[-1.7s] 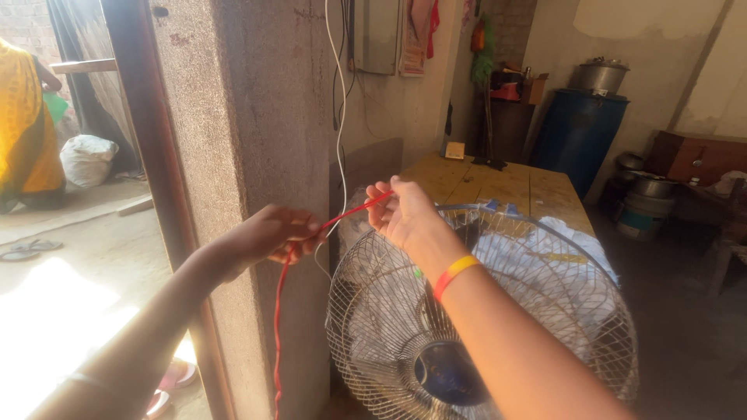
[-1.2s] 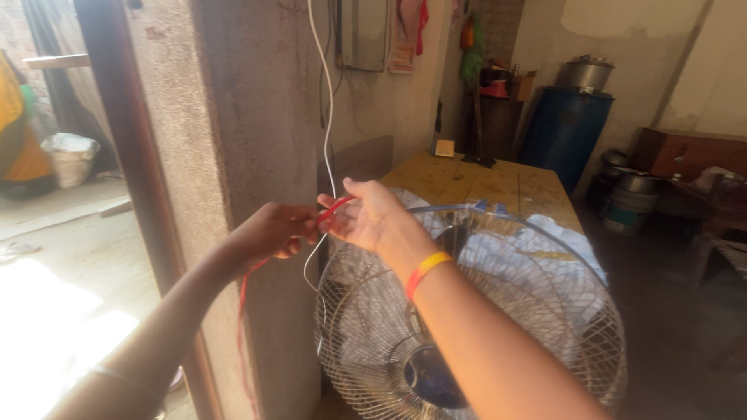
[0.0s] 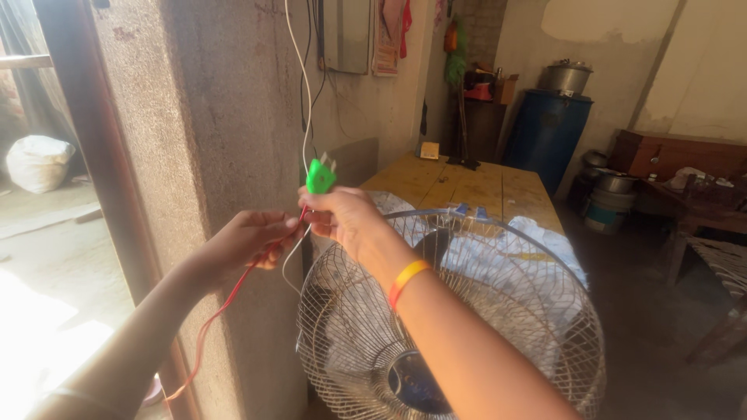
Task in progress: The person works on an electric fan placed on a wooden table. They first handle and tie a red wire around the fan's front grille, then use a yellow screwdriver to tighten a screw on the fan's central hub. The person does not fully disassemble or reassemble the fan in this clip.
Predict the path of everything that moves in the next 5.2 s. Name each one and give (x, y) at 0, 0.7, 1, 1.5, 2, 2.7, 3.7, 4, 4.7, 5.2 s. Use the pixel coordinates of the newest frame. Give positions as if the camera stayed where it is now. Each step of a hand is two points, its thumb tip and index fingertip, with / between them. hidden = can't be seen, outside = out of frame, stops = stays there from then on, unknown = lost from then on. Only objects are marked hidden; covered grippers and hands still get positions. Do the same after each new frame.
red power cord with green plug: (317, 178) (292, 200) (307, 179) (376, 160) (410, 170) (435, 222) (409, 236) (408, 240) (505, 255) (504, 251)
round steel lid with knob: hidden hidden hidden hidden (443, 232) (443, 232) (443, 232) (442, 226) (438, 216) (437, 222)
left hand: (295, 223)/(301, 241) (292, 208)/(302, 215) (314, 187)/(311, 193) (377, 167)/(370, 170) (343, 184)/(342, 186) (395, 213)/(389, 211) (407, 236)/(401, 230) (398, 227)/(413, 222) (406, 232)/(421, 229) (407, 222)/(419, 221)
right hand: (305, 195)/(300, 194) (316, 197)/(310, 189) (344, 172)/(340, 166) (377, 146)/(375, 142) (467, 128)/(469, 122) (486, 205)/(484, 206) (465, 216)/(456, 214) (449, 208)/(448, 213) (450, 210)/(448, 210) (446, 217)/(446, 219)

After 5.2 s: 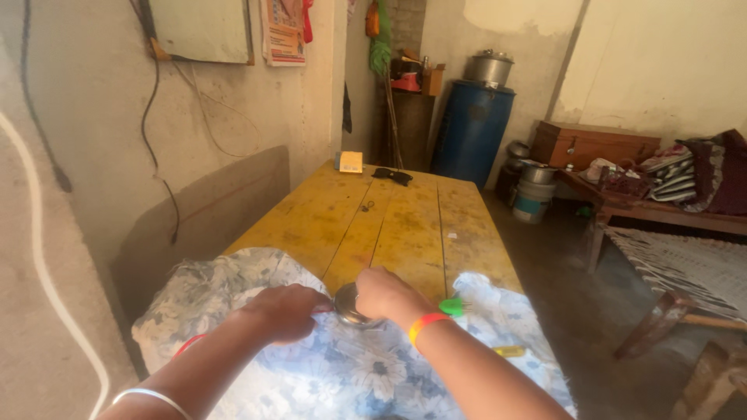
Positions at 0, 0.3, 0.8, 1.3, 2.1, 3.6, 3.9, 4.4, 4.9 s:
round steel lid with knob: (356, 306) (359, 307) (367, 322) stops
yellow screwdriver: (507, 351) (507, 351) (507, 351) (507, 351) (448, 361) (472, 330) (456, 319) (405, 337) (417, 342)
left hand: (306, 322)/(328, 310) (320, 307)/(337, 278) (327, 302)/(335, 250) (403, 354)/(391, 307) (495, 379)/(485, 365) (515, 312)/(502, 304) (464, 328)/(451, 312) outside/(361, 411) outside
right hand: (369, 300)/(369, 298) (366, 298)/(361, 277) (394, 305)/(393, 276) (400, 351)/(401, 345) (524, 387)/(502, 365) (525, 377)/(526, 359) (523, 379)/(500, 352) outside/(438, 408) outside/(454, 407)

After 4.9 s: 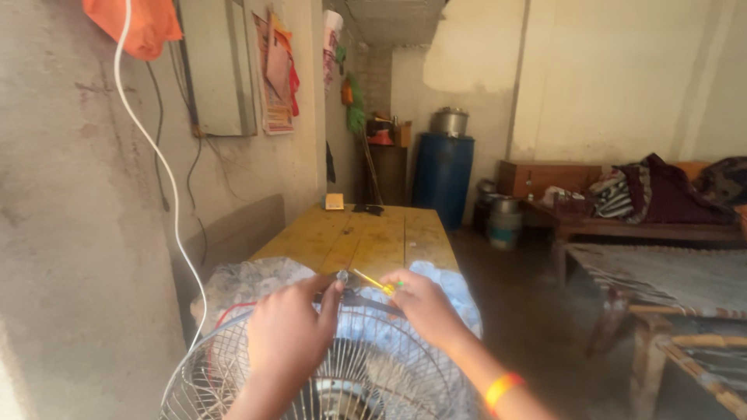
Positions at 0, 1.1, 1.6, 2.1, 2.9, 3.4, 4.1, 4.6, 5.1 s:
electric fan with wire grille: (338, 379) (344, 392) (345, 397) (349, 401) (336, 410) (341, 402) (323, 406) (331, 404) (346, 419)
yellow screwdriver: (378, 285) (394, 284) (394, 284) (395, 306) (398, 339) (390, 327) (388, 334) (384, 332) (418, 355)
left hand: (340, 286)/(331, 281) (345, 290)/(338, 284) (339, 288)/(339, 288) (329, 334)/(311, 292) (352, 366)/(326, 330) (347, 349)/(332, 326) (318, 361)/(288, 334) (316, 352)/(282, 323) (318, 354)/(288, 324)
right hand: (395, 294)/(384, 284) (408, 292)/(399, 282) (406, 290)/(398, 280) (411, 300)/(397, 301) (390, 326)/(372, 330) (392, 319)/(374, 316) (384, 320)/(379, 330) (385, 316)/(382, 332) (406, 327)/(400, 344)

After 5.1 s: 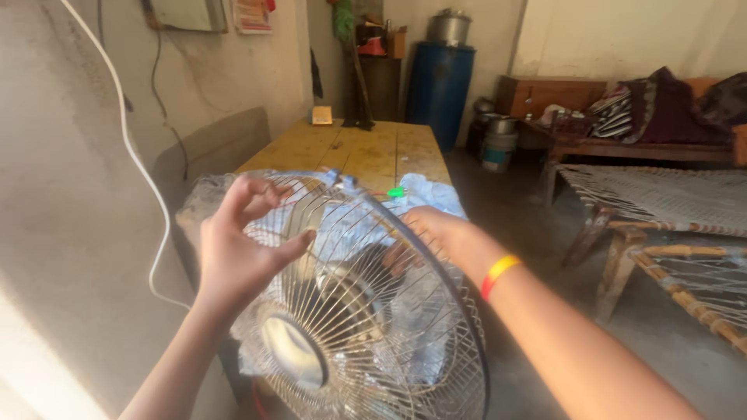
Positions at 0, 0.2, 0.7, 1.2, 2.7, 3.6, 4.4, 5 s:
electric fan with wire grille: (341, 309) (345, 311) (311, 284) (303, 282) (311, 279) (320, 308) (304, 292) (303, 285)
yellow screwdriver: (410, 250) (425, 259) (378, 248) (289, 112) (348, 167) (345, 191) (360, 210) (352, 204)
left hand: (306, 238)/(273, 208) (305, 230)/(277, 198) (248, 233)/(239, 192) (285, 158)/(287, 141) (305, 160)/(302, 169) (296, 159)/(306, 170) (292, 154)/(300, 172) (292, 154)/(300, 176)
right hand: (399, 224)/(393, 241) (405, 231)/(396, 248) (374, 232)/(365, 237) (299, 137)/(300, 123) (344, 183)/(352, 156) (338, 200)/(338, 177) (357, 206)/(355, 199) (349, 211)/(346, 197)

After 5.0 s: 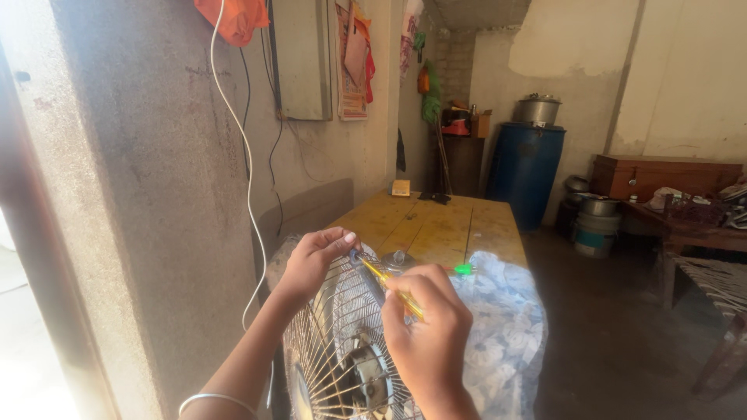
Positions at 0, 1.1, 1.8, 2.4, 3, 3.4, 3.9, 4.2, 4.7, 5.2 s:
electric fan with wire grille: (348, 356) (342, 355) (343, 325) (341, 332) (334, 328) (335, 331) (343, 338) (344, 344) (346, 346) (350, 352)
yellow screwdriver: (397, 291) (385, 283) (382, 277) (381, 284) (371, 277) (364, 272) (381, 282) stops
right hand: (394, 296)/(392, 284) (383, 289)/(381, 272) (380, 288)/(378, 266) (381, 296)/(379, 272) (378, 299)/(376, 275) (377, 306)/(369, 278) (389, 307)/(383, 281) (398, 307)/(383, 286) (404, 311)/(386, 286) (402, 313)/(385, 290)

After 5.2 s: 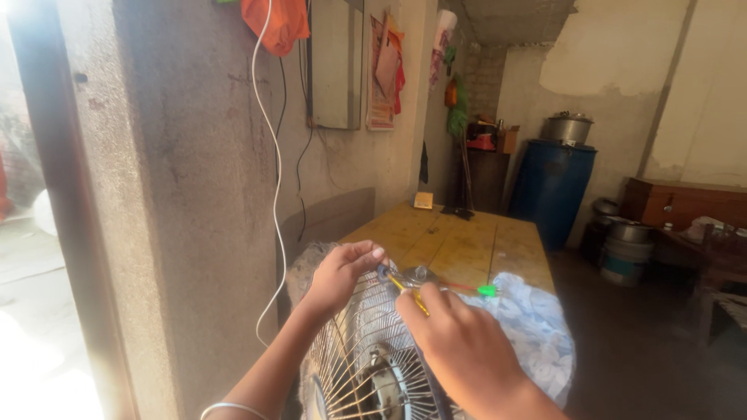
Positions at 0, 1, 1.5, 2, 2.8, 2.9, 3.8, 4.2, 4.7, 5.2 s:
electric fan with wire grille: (371, 362) (381, 384) (375, 353) (382, 331) (374, 341) (377, 344) (380, 366) (375, 353) (380, 348) (377, 337)
yellow screwdriver: (410, 295) (400, 287) (407, 281) (413, 282) (407, 282) (422, 289) (392, 272) (391, 272) (397, 275) (400, 277)
left hand: (383, 252)/(388, 267) (382, 261)/(385, 266) (386, 257)/(384, 264) (389, 255)/(388, 265) (399, 283)/(404, 274) (398, 282)/(403, 271) (371, 261)/(388, 264) (365, 259)/(386, 261) (366, 259)/(388, 263) (352, 252)/(373, 246)
right hand: (429, 326)/(412, 302) (409, 306)/(409, 293) (407, 294)/(416, 291) (421, 282)/(424, 287) (426, 312)/(423, 284) (437, 316)/(423, 277) (416, 303)/(414, 285) (403, 292)/(402, 293) (404, 282)/(399, 292) (409, 289)/(415, 281)

